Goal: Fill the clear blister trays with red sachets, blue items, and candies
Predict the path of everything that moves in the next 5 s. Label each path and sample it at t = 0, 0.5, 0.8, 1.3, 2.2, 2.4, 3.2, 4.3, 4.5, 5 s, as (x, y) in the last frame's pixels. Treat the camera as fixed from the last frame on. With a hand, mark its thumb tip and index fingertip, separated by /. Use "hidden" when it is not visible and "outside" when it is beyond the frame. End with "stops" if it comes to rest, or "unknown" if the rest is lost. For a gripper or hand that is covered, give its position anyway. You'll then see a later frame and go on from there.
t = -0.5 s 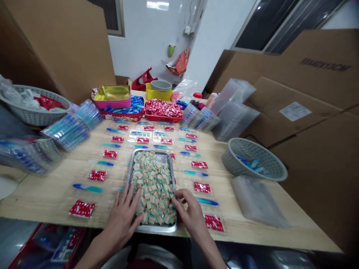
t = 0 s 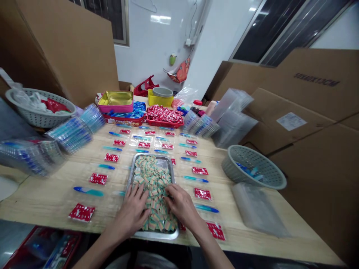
stack of green-striped candies: hidden (160, 189) (152, 191) (153, 187) (136, 205) stops
left hand: (148, 208)/(150, 191) (154, 196)/(153, 184) (148, 197)/(152, 188) (150, 193)/(153, 187) (130, 213)/(137, 208) (131, 213)/(138, 206) (133, 210)/(137, 206) (134, 212)/(141, 204) (133, 211)/(140, 204) (134, 211)/(140, 208)
right hand: (168, 197)/(165, 196) (164, 191)/(161, 188) (156, 191)/(153, 189) (155, 187)/(155, 184) (143, 208)/(133, 205) (142, 209)/(133, 205) (142, 207)/(136, 204) (145, 207)/(136, 201) (144, 206)/(135, 201) (141, 203)/(137, 205)

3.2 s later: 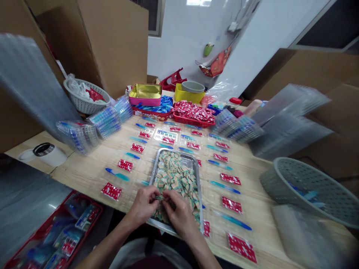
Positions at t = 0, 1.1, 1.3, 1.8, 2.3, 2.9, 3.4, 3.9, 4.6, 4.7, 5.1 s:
left hand: (156, 201)/(161, 199) (157, 203)/(164, 198) (157, 202)/(164, 197) (157, 202)/(163, 201) (158, 202)/(162, 203) (158, 203)/(162, 205) (158, 203)/(161, 202) (158, 201)/(161, 199) (157, 200)/(161, 199) (158, 200)/(161, 200) (162, 206)/(162, 205)
right hand: (166, 200)/(160, 196) (168, 201)/(160, 193) (167, 200)/(160, 193) (166, 197)/(161, 198) (172, 188)/(168, 189) (167, 193)/(163, 200) (168, 203)/(162, 202) (167, 199)/(161, 197) (168, 200)/(161, 195) (167, 200)/(160, 197) (165, 205)/(163, 208)

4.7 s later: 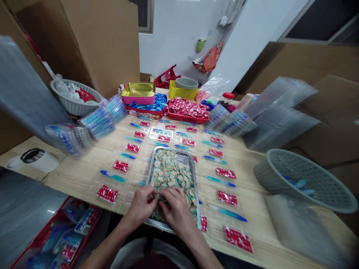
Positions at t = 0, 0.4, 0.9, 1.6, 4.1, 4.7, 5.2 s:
stack of green-striped candies: (158, 196) (155, 200) (223, 230) (217, 230) hidden (216, 230) (216, 230)
left hand: (155, 199)/(158, 199) (159, 205)/(159, 205) (189, 218)/(193, 212) (219, 268)/(221, 251) (158, 191)/(158, 191) (165, 201)/(163, 192) (160, 197)/(158, 193)
right hand: (164, 199)/(157, 197) (162, 204)/(160, 207) (232, 233)/(229, 233) (225, 227)/(222, 234) (172, 199)/(171, 201) (165, 193)/(167, 191) (166, 192)/(167, 191)

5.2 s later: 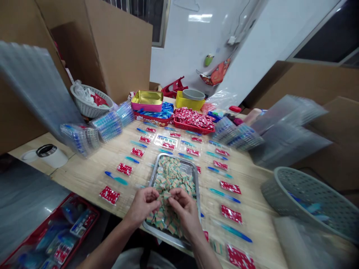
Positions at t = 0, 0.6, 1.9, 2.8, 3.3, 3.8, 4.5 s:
stack of green-striped candies: (165, 197) (159, 204) (157, 203) (156, 204) (183, 213) (219, 206) (226, 213)
left hand: (161, 203)/(159, 199) (154, 212)/(161, 204) (152, 209)/(157, 208) (152, 209)/(157, 208) (174, 217)/(174, 212) (212, 223)/(214, 219) (217, 232)/(218, 221)
right hand: (168, 199)/(168, 197) (165, 207)/(158, 200) (165, 211)/(157, 203) (164, 207)/(157, 207) (185, 215)/(182, 214) (221, 207)/(217, 206) (222, 205)/(217, 206)

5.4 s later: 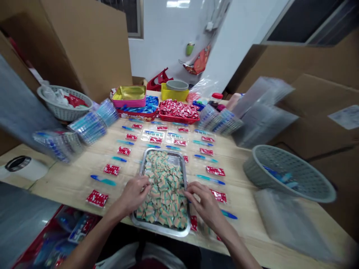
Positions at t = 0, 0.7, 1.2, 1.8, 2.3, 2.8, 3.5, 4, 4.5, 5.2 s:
stack of green-striped candies: hidden (156, 188) (151, 192) (151, 191) (149, 193) (149, 195) (146, 198) (139, 191) (148, 192) (150, 191)
left hand: (149, 186)/(151, 190) (142, 197)/(145, 198) (155, 196)/(156, 192) (154, 192)/(154, 192) (155, 197)/(156, 194) (151, 193)/(151, 189) (152, 202)/(153, 197) (146, 196)/(147, 190) (149, 194)/(155, 191) (147, 197)/(154, 195)
right hand: (186, 192)/(186, 196) (164, 194)/(162, 196) (159, 195)/(161, 197) (159, 193)/(161, 195) (155, 194)/(155, 194) (160, 201)/(158, 200) (156, 199)/(155, 198) (159, 182)/(157, 185) (154, 192)/(154, 198) (156, 193)/(153, 193)

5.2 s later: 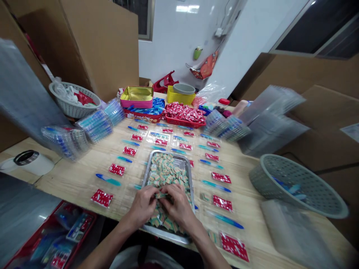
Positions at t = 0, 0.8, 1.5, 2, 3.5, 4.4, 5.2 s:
stack of green-striped candies: (160, 195) (209, 180) (208, 171) (205, 172) (202, 172) stops
left hand: (153, 200)/(160, 199) (175, 199)/(173, 190) (164, 192)/(160, 190) (153, 189)/(152, 189) (162, 191)/(159, 191) (159, 201)/(163, 195) (159, 200)/(162, 193)
right hand: (162, 197)/(160, 197) (204, 180)/(203, 180) (208, 171)/(204, 174) (207, 171)/(205, 172) (166, 193)/(168, 190) (163, 199)/(163, 196) (165, 198)/(165, 197)

